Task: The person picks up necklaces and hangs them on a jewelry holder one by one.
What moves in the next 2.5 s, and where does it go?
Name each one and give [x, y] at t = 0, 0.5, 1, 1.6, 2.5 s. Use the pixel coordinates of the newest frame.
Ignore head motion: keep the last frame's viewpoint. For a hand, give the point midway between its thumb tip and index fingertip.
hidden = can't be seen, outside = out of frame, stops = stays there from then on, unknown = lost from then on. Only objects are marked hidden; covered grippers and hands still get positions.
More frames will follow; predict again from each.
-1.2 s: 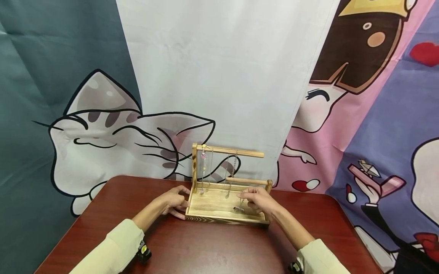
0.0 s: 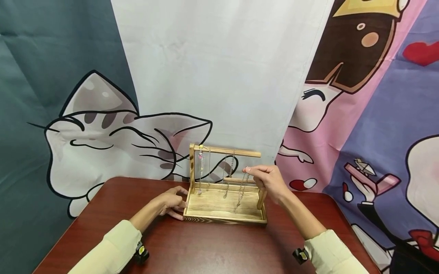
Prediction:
thin silver chain necklace: [242, 190] [253, 171] [261, 159] [260, 161] [245, 171]
right hand: [245, 171] [257, 152] [268, 136] [265, 138] [249, 152]

